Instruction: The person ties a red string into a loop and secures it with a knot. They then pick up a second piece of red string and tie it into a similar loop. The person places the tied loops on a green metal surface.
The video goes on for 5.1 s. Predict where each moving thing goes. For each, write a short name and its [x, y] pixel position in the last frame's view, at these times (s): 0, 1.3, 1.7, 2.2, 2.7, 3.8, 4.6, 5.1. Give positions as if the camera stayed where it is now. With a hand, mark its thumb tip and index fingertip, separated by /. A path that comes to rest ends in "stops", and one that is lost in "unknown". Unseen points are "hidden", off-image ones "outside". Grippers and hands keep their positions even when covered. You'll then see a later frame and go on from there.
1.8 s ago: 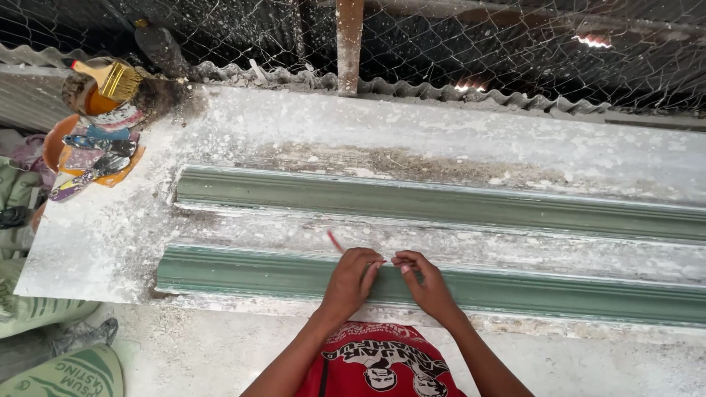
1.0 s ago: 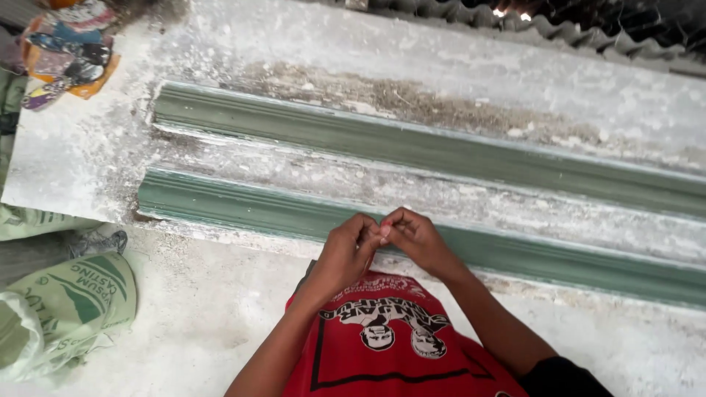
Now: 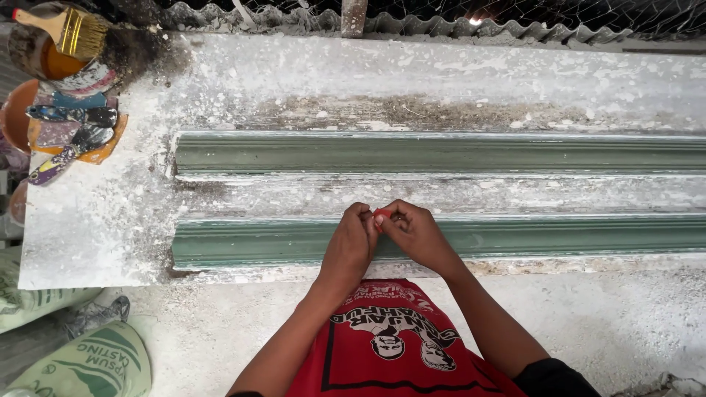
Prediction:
red plastic string: [382, 215] [369, 242] [490, 233] [394, 241] [364, 239] [517, 239] [370, 232] [378, 233]
red plastic string: hidden hidden [337, 204] [303, 237] [268, 234] stops
red plastic string: hidden hidden hidden hidden hidden [329, 199] [352, 213] [352, 213]
left hand: [376, 222]/[364, 206] [364, 228]/[359, 224] [305, 182]/[303, 181] [301, 163]/[290, 150] [356, 219]/[357, 210] [311, 172]/[311, 169] [366, 214]/[367, 203] [371, 210]/[368, 202]
right hand: [380, 219]/[378, 221] [367, 226]/[368, 226] [559, 241]/[555, 236] [409, 204]/[401, 202] [368, 212]/[365, 209] [603, 237]/[596, 239] [375, 208]/[372, 203] [378, 209]/[377, 204]

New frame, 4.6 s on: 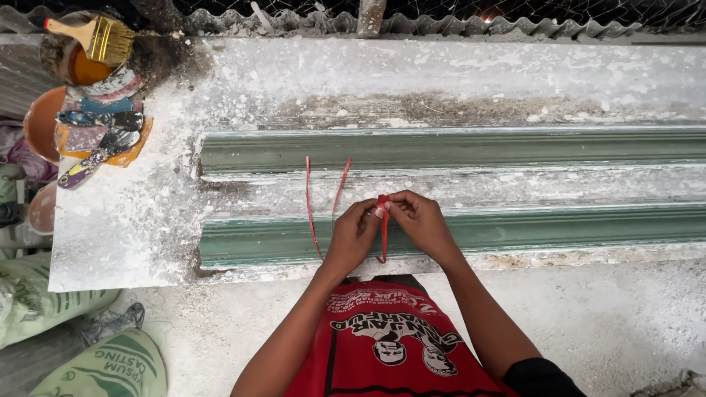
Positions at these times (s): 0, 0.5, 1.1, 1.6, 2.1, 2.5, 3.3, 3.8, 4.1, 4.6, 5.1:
red plastic string: [384, 229] [392, 231] [580, 236] [393, 227] [399, 208] [379, 243] [381, 228] [375, 231] [405, 199] [393, 194] [385, 211]
left hand: [381, 212]/[380, 201] [386, 208]/[381, 200] [308, 191]/[307, 186] [323, 156]/[321, 153] [402, 250]/[400, 226] [352, 205]/[353, 213] [368, 212]/[367, 211] [345, 234]/[357, 222] [374, 216]/[377, 214] [383, 236]/[381, 230] [382, 257]/[387, 256]
right hand: [388, 206]/[385, 201] [391, 207]/[390, 202] outside/[704, 251] [430, 173]/[429, 175] [421, 178]/[416, 180] [391, 198]/[380, 198] [381, 203]/[366, 211] [395, 222]/[383, 216] [379, 226]/[364, 217] [389, 214]/[380, 211] [391, 256]/[389, 258]

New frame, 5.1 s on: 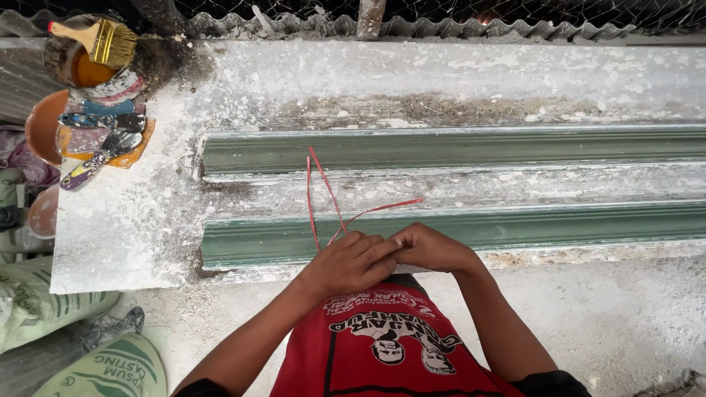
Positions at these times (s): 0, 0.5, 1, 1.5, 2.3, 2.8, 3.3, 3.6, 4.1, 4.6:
red plastic string: [383, 216] [375, 234] [375, 232] [380, 225] [374, 229] [379, 225] [382, 228] [389, 221] stops
left hand: [381, 262]/[385, 260] [374, 242]/[378, 237] [369, 224]/[374, 228] [377, 234]/[378, 222] [371, 233]/[373, 234] [377, 227]/[376, 230] [381, 234]/[380, 231] [378, 234]/[378, 224] [370, 224]/[375, 232] [382, 237]/[389, 241]
right hand: [389, 260]/[387, 262] [377, 240]/[379, 238] [377, 232]/[380, 224] [385, 228]/[388, 227] [377, 239]/[374, 228] [385, 232]/[383, 226] [389, 229]/[387, 224] [405, 217]/[403, 211] [403, 227]/[398, 235] [402, 216]/[392, 220]

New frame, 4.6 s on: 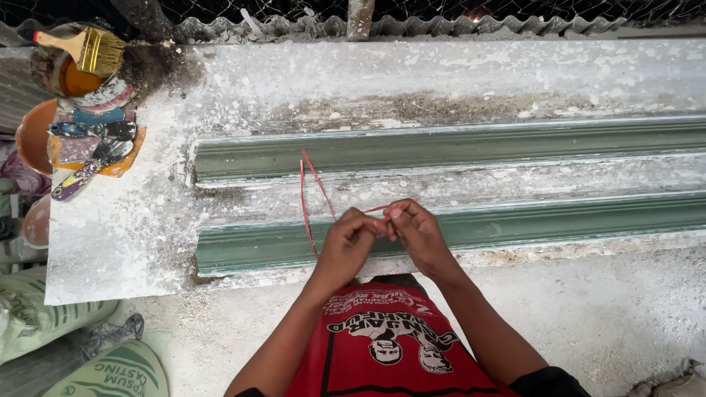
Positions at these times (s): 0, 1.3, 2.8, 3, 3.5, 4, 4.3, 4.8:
red plastic string: [387, 222] [443, 181] [517, 172] [506, 183] [448, 199] [459, 188] stops
red plastic string: [373, 210] [373, 210] [373, 210] [373, 210] [373, 210] [382, 203] [486, 176] [470, 200]
red plastic string: [327, 196] [327, 196] [327, 196] [327, 196] [327, 196] [327, 196] [367, 172] [396, 178]
left hand: [378, 235]/[385, 239] [407, 213]/[403, 218] [421, 207]/[432, 212] [440, 223]/[441, 227] [385, 224]/[369, 209] [339, 225]/[340, 217] [425, 203]/[426, 198] [408, 218]/[416, 217]
right hand: [398, 213]/[388, 218] [429, 202]/[431, 203] [442, 199]/[441, 202] [441, 195]/[440, 197] [417, 210]/[414, 214] [434, 192]/[436, 189] [425, 211]/[399, 237] [442, 194]/[430, 208]

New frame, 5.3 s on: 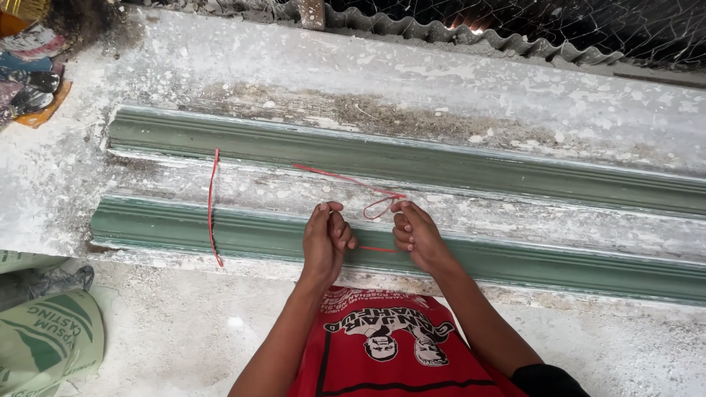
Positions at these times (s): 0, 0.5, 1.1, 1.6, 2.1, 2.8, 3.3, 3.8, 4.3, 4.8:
red plastic string: [375, 249] [428, 270] [444, 250] [441, 214] [433, 212] [442, 225] [407, 231] [410, 230] [404, 235] [434, 198]
red plastic string: [349, 180] [349, 193] [265, 214] [267, 201] stops
left hand: [320, 205]/[337, 209] [374, 217]/[377, 186] [308, 171]/[290, 143] [424, 240]/[426, 227] [375, 231]/[384, 233] [405, 238]/[414, 231] [399, 221]/[410, 228] [407, 223]/[413, 234] [381, 237]/[391, 228] [392, 211]/[390, 211]
right hand: [405, 204]/[395, 212] [409, 229]/[408, 238] [471, 181]/[467, 191] [483, 158]/[467, 154] [528, 160]/[513, 152] [493, 163]/[480, 170] [427, 194]/[408, 203] [413, 203]/[392, 206] [399, 226]/[393, 235] [394, 214]/[379, 197]

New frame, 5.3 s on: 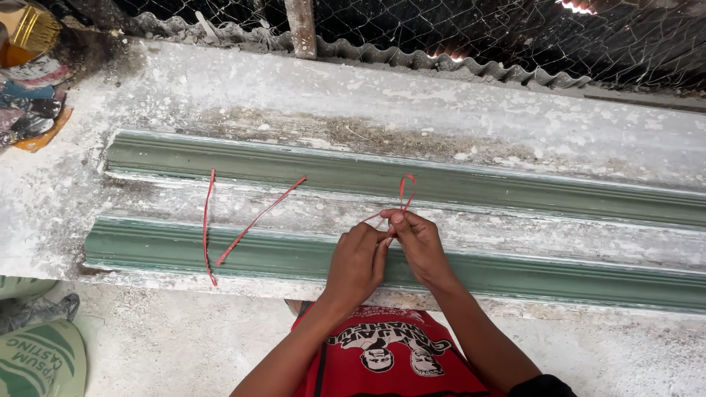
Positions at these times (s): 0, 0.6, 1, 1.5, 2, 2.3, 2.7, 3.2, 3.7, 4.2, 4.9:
red plastic string: [406, 196] [396, 239] [392, 228] [398, 222] [397, 214] [389, 218] [386, 215] [398, 218] [402, 219] [393, 212] [384, 225]
left hand: [386, 242]/[387, 235] [403, 267]/[412, 263] [391, 225]/[394, 224] [393, 216]/[397, 220] [396, 221]/[395, 211] [386, 223]/[390, 218] [382, 219]/[386, 218] [395, 219]/[390, 220] [398, 224]/[398, 215] [387, 226]/[392, 220] [376, 234]/[388, 229]
right hand: [397, 218]/[382, 217] [411, 264]/[406, 267] [393, 227]/[394, 227] [402, 223]/[410, 218] [403, 216]/[407, 214] [395, 216]/[393, 211] [388, 226]/[386, 212] [403, 219]/[402, 219] [409, 217]/[408, 215] [395, 223]/[385, 217] [397, 225]/[387, 217]

